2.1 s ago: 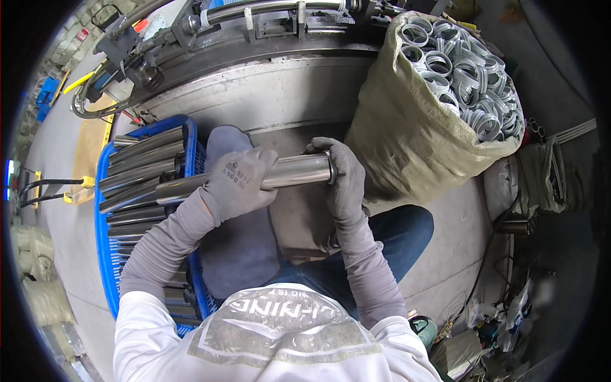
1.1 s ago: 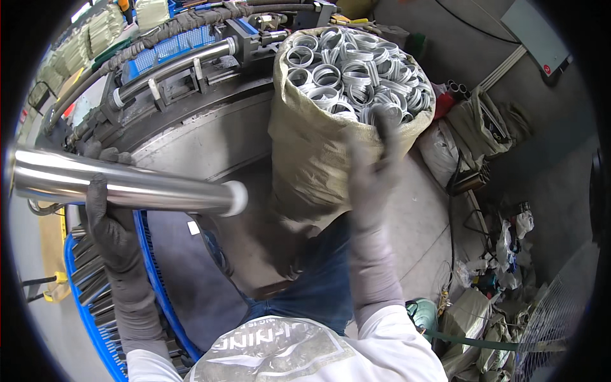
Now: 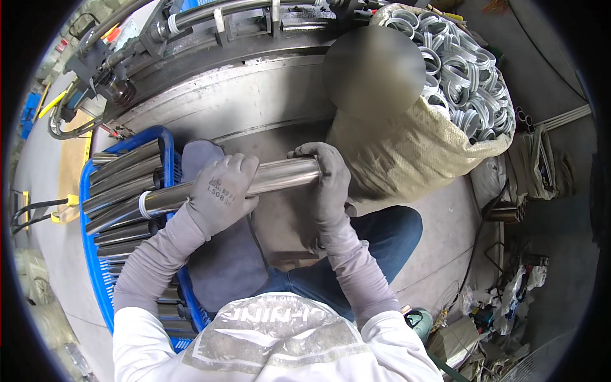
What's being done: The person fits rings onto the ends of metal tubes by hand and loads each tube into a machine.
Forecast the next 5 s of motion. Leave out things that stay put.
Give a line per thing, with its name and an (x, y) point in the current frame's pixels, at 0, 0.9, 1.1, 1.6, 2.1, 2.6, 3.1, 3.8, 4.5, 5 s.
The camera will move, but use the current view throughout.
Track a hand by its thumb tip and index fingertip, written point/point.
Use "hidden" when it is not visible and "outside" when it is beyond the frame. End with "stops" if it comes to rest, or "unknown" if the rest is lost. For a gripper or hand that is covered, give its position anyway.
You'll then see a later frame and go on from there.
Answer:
steel tube: (234, 184) (226, 189) (225, 188) (232, 59) (241, 5) (248, 5) stops
steel tube: hidden hidden hidden hidden hidden hidden (118, 224) (219, 197) (136, 116) (256, 176)
gray threaded ring: (145, 204) (138, 211) (138, 213) (131, 93) (161, 22) (176, 23) stops
gray threaded ring: (319, 169) (309, 177) (307, 175) (335, 50) (318, 5) outside stops
gray threaded ring: hidden (482, 88) (482, 102) (339, 161) (329, 167) (343, 163) (326, 165) (292, 182) (250, 164) (164, 210)
left hand: (253, 194)/(249, 170) (230, 203)/(230, 171) (230, 202)/(230, 169) (238, 72)/(245, 34) (249, 11)/outside (149, 155)/(151, 133) (131, 216)/(126, 199) (268, 198)/(263, 181) (152, 114)/(146, 70) (257, 193)/(256, 156)
right hand: (319, 152)/(305, 154) (479, 83)/(482, 78) (512, 128)/(495, 99) (356, 148)/(338, 135) (343, 159)/(326, 150) (347, 157)/(335, 145) (335, 143)/(312, 145) (295, 170)/(286, 163) (428, 95)/(449, 70) (365, 141)/(369, 110)

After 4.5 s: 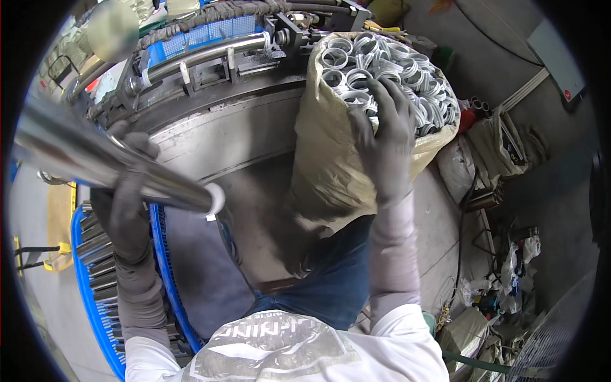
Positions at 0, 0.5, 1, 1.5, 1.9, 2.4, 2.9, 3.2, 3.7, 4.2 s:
steel tube: (119, 167) (223, 211) (225, 219) (213, 221) (214, 222) (211, 223) (217, 218) (205, 177) (205, 74) (192, 60)
gray threaded ring: (214, 199) (147, 249) (149, 246) (140, 256) (139, 252) (137, 253) (143, 249) (128, 208) (128, 104) (130, 89)
gray threaded ring: hidden (309, 158) (304, 192) (283, 189) (288, 195) (285, 196) (287, 190) (281, 151) (287, 57) (256, 42)
gray threaded ring: hidden hidden hidden hidden hidden (358, 60) (338, 158) (323, 178) (310, 182) (299, 187)
left hand: (132, 165)/(123, 128) (229, 226)/(223, 194) (235, 230)/(227, 209) (216, 237)/(209, 211) (220, 238)/(213, 212) (220, 239)/(211, 212) (216, 236)/(209, 201) (201, 197)/(197, 164) (207, 89)/(209, 58) (196, 68)/(199, 45)
right hand: (360, 108)/(373, 80) (312, 163)/(311, 135) (291, 184)/(291, 171) (348, 107)/(347, 90) (342, 76)/(329, 73) (360, 76)/(362, 72) (363, 157)/(339, 127) (333, 182)/(326, 160) (315, 174)/(306, 169) (299, 192)/(298, 179)

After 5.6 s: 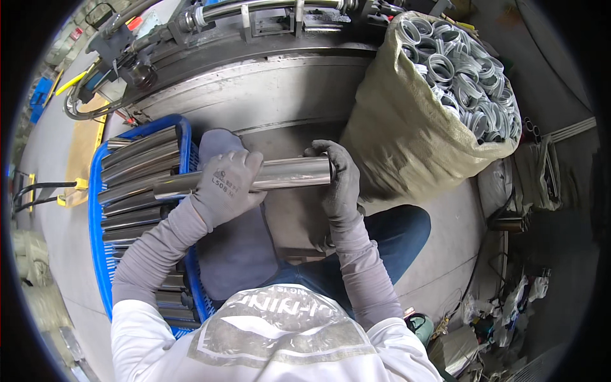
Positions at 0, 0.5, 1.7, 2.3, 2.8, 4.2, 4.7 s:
steel tube: (244, 178) (237, 173) (251, 165) (257, 171) (262, 175) (241, 172) (242, 122)
gray threaded ring: (332, 170) (317, 163) (166, 197) (165, 191) (166, 188) (159, 196) (151, 147)
gray threaded ring: hidden hidden (360, 87) (342, 171) (352, 170) (328, 155) (334, 111)
left hand: (258, 187)/(256, 165) (268, 179)/(261, 158) (263, 174)/(256, 155) (266, 183)/(261, 162) (265, 185)/(266, 165) (249, 189)/(247, 154) (240, 141)/(241, 103)
right hand: (338, 149)/(317, 145) (323, 144)/(313, 145) (361, 71)/(357, 58) (359, 156)/(349, 151) (366, 151)/(346, 144) (436, 70)/(429, 62) (400, 147)/(400, 116)

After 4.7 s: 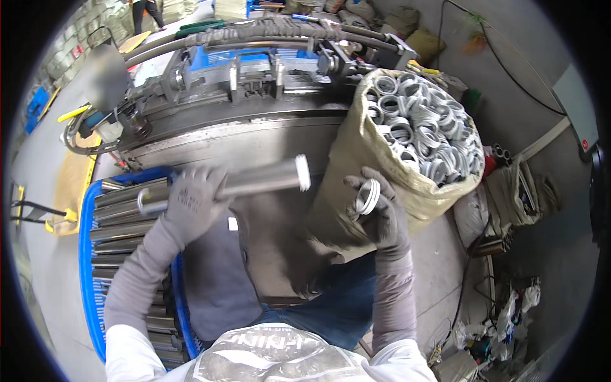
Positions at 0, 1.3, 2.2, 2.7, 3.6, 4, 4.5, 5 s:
steel tube: (224, 185) (250, 71) stops
steel tube: hidden hidden (128, 258) (188, 243) (227, 227) (175, 151) (239, 224) (241, 233)
gray threaded ring: (144, 202) (190, 79) stops
gray threaded ring: (303, 173) (311, 68) stops
gray threaded ring: (368, 196) (337, 215) (311, 221) (298, 210) (296, 223) (263, 212) (164, 248) (161, 245)
gray threaded ring: hidden hidden hidden hidden hidden hidden (406, 166) (321, 221)
left hand: (222, 202)/(223, 168) (129, 197)/(129, 178) (134, 269)/(137, 252) (204, 248)/(201, 229) (265, 254)/(261, 224) (163, 145)/(167, 111) (244, 235)/(244, 205) (254, 244)/(253, 218)
right hand: (361, 199)/(359, 172) (349, 208)/(333, 195) (312, 210)/(298, 203) (312, 201)/(303, 199) (301, 210)/(294, 207) (412, 143)/(428, 125) (385, 181)/(391, 160) (312, 213)/(312, 198)

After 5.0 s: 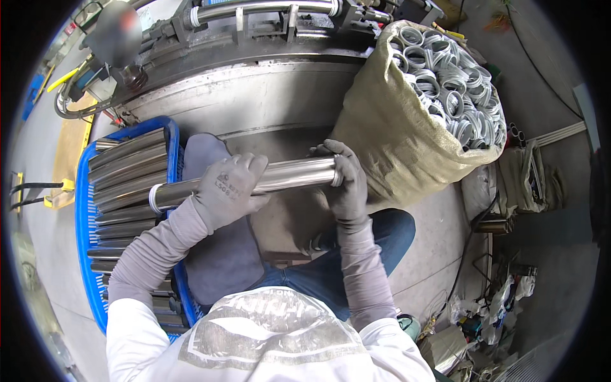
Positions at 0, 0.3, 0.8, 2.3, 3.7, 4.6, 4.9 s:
steel tube: (246, 180) (250, 179) (243, 175) (268, 1) (267, 7) stops
steel tube: hidden hidden hidden hidden (145, 200) (220, 186) (236, 157)
gray threaded ring: (156, 198) (157, 195) (153, 196) (183, 14) hidden (195, 17) (195, 17)
gray threaded ring: (338, 171) (337, 171) (325, 163) (356, 6) (336, 9) stops
gray threaded ring: hidden hidden hidden (329, 160) (316, 169) (295, 178) (334, 173)
left hand: (260, 193)/(260, 164) (264, 195)/(262, 164) (234, 194)/(238, 157) (272, 11)/outside (163, 200)/(160, 163) (257, 193)/(252, 174) (244, 208)/(242, 184)
right hand: (328, 162)/(328, 144) (326, 157)/(326, 148) (368, 148)/(369, 130) (337, 158)/(325, 141) (329, 148)/(304, 146) (302, 159)/(291, 158) (338, 158)/(323, 152)

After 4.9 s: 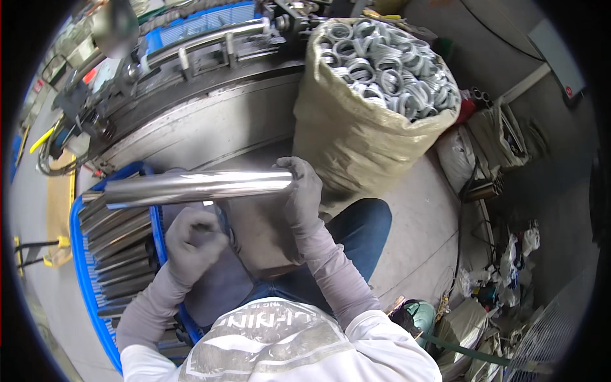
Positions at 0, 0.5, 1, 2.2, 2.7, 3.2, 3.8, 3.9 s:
steel tube: (200, 185) (199, 164) (206, 203) (204, 207) (201, 211) (203, 212) (201, 56) (207, 40)
gray threaded ring: (292, 180) (207, 210) (136, 238) (133, 242) (130, 241) (127, 234) (123, 85) (132, 66)
gray threaded ring: hidden hidden (430, 118) (272, 177) (272, 186) (279, 194) (283, 40) (286, 26)
gray threaded ring: hidden hidden hidden hidden (416, 50) (403, 71) (293, 183) (293, 181)
left hand: (215, 229)/(208, 208) (193, 186)/(186, 153) (213, 213)/(209, 186) (207, 221)/(200, 195) (207, 226)/(200, 195) (207, 227)/(207, 195) (208, 62)/(210, 36) (215, 45)/(218, 22)
right hand: (291, 165)/(279, 163) (435, 112)/(440, 77) (411, 112)/(413, 75) (393, 76)/(410, 55) (417, 64)/(414, 53) (415, 80)/(400, 61) (296, 184)/(285, 171) (296, 182)/(286, 171)

